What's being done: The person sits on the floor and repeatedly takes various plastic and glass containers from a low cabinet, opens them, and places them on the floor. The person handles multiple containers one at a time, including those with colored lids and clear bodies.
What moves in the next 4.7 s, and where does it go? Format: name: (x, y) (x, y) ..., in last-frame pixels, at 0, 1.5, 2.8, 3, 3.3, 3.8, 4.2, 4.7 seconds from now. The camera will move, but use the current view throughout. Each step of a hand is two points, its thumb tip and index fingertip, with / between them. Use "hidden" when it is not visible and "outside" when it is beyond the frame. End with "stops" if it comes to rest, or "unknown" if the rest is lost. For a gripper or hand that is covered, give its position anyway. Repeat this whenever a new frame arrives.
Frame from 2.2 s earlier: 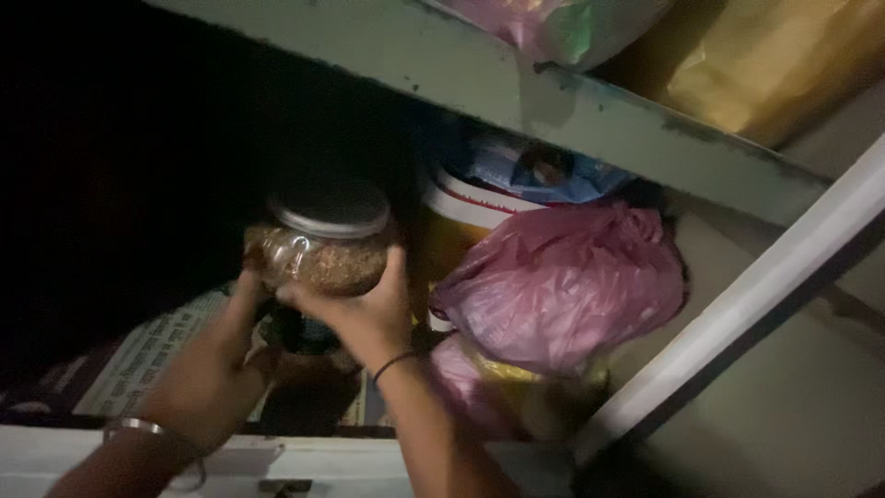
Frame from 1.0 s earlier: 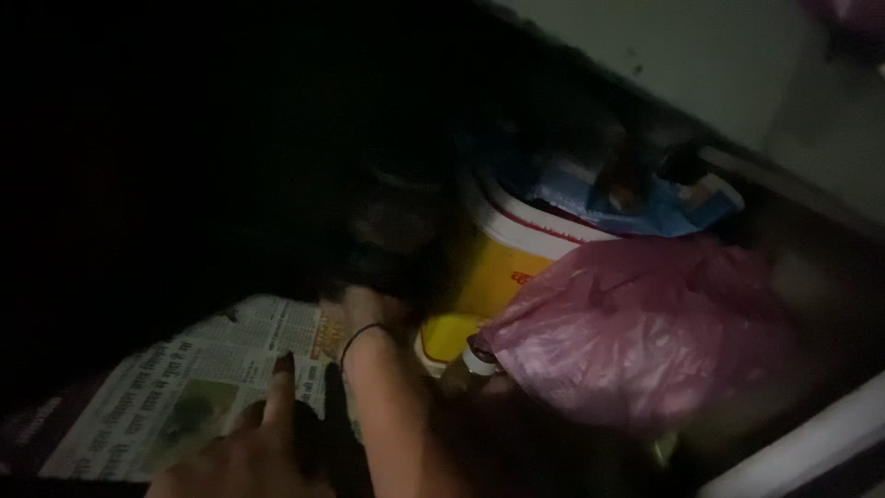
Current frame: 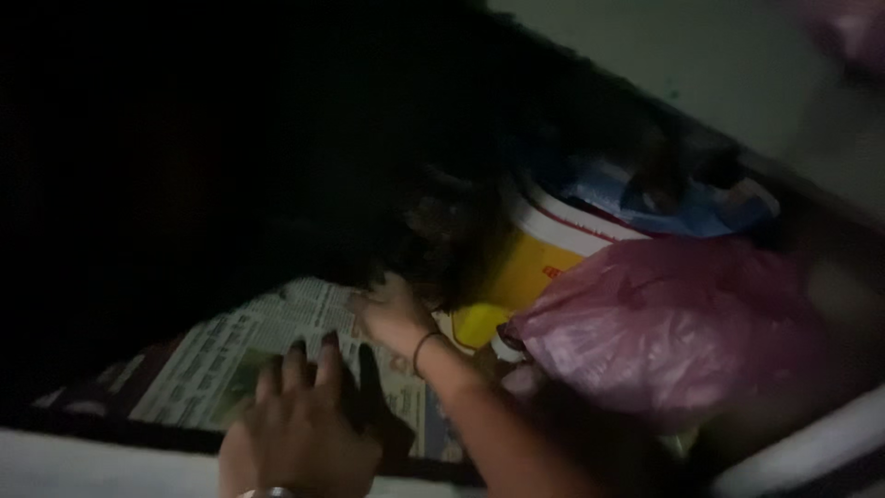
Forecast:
clear jar of brown grains with silver lid: (442, 208) (460, 419) hidden hidden hidden hidden hidden hidden
dark jar with label: (422, 270) outside hidden hidden hidden hidden hidden hidden
left hand: (375, 421)/(318, 341) outside unknown
right hand: (347, 299)/(375, 274) outside unknown

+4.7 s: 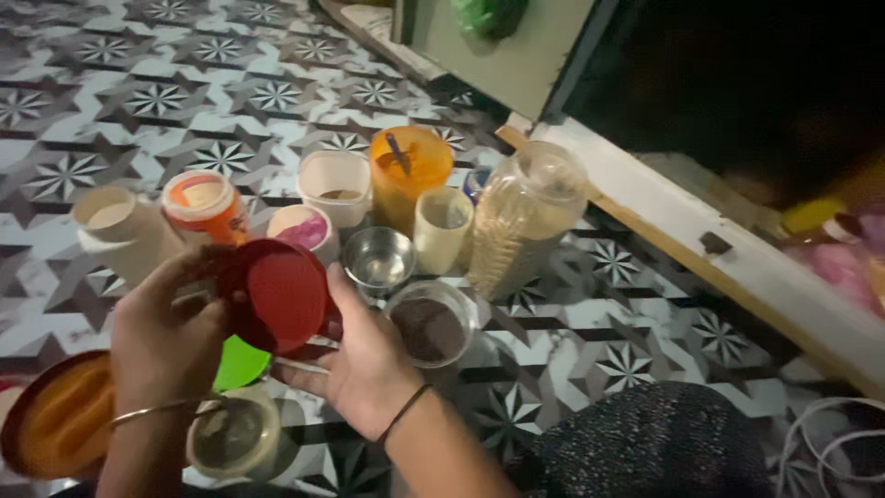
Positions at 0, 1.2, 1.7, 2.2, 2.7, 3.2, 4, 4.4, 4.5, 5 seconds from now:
red screw lid: (274, 296) (438, 311) (436, 310) (442, 315) (439, 308) (446, 313) (436, 317) (439, 315) (447, 314) (452, 314)
left hand: (220, 297)/(228, 249) (442, 372)/(409, 278) (437, 374)/(404, 276) (445, 375)/(415, 284) (436, 372)/(409, 280) (440, 376)/(408, 276) (437, 378)/(410, 281) (439, 377)/(410, 279) (440, 376)/(414, 286) (439, 378)/(405, 282)
right hand: (340, 271)/(295, 288) (445, 364)/(392, 272) (431, 365)/(401, 261) (465, 350)/(382, 294) (420, 361)/(421, 273) (424, 366)/(394, 270) (425, 368)/(388, 278) (409, 355)/(411, 282) (430, 359)/(386, 285) (431, 369)/(405, 279)

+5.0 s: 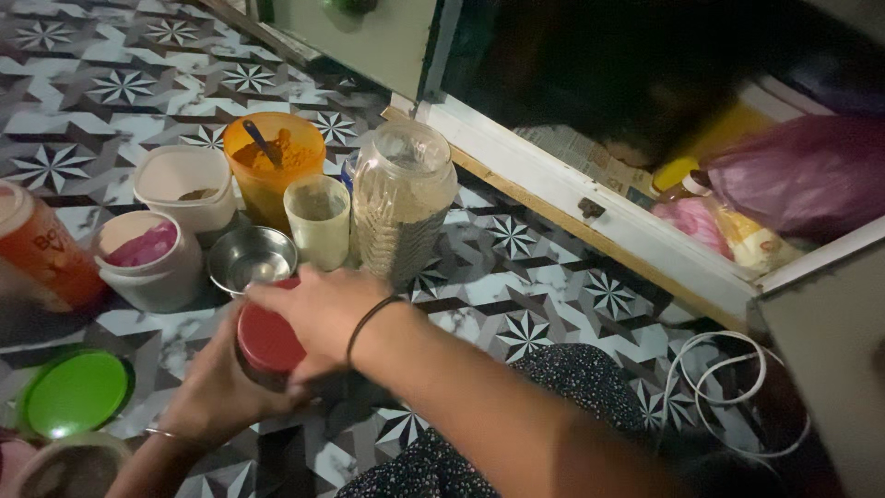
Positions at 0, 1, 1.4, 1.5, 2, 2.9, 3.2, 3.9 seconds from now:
clear jar of dark seeds: (278, 346) (284, 357) (279, 355) (280, 355) (281, 352) (549, 257) (600, 154) (631, 85)
red screw lid: (278, 329) (285, 341) (278, 343) (279, 343) (275, 340) (555, 245) (604, 143) (636, 75)
left hand: (313, 394)/(266, 293) (310, 398)/(270, 314) (310, 396)/(274, 315) (303, 399)/(272, 311) (294, 404)/(256, 308) (537, 316)/(500, 195) (574, 198)/(572, 107) (583, 107)/(584, 75)
right hand: (291, 390)/(255, 292) (293, 404)/(228, 318) (264, 406)/(243, 309) (260, 405)/(246, 307) (244, 398)/(324, 283) (545, 278)/(592, 189) (590, 173)/(685, 83) (608, 97)/(667, 53)

